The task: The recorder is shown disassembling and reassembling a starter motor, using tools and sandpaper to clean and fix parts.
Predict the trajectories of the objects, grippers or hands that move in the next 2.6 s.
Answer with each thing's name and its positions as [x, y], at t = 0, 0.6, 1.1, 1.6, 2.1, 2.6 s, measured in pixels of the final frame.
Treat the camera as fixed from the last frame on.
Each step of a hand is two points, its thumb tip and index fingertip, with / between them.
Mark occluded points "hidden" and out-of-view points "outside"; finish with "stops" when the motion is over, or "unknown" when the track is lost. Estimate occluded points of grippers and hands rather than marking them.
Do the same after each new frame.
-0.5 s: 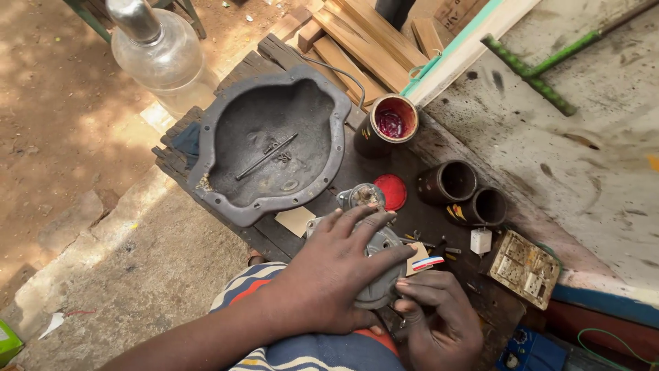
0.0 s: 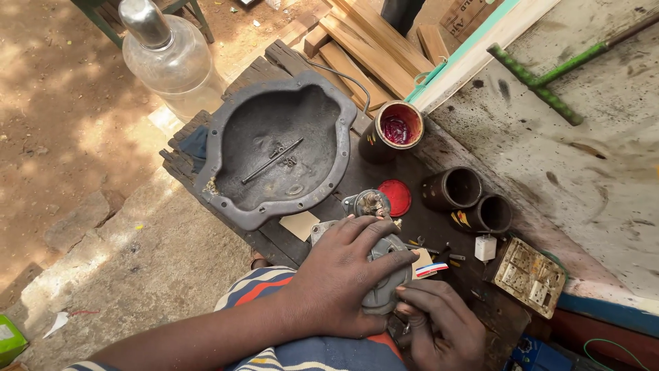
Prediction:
right hand: [399, 299]/[406, 291] [397, 298]/[404, 290] [403, 298]/[395, 286] [393, 302]/[393, 291] [407, 320]/[408, 283] [398, 306]/[421, 299]

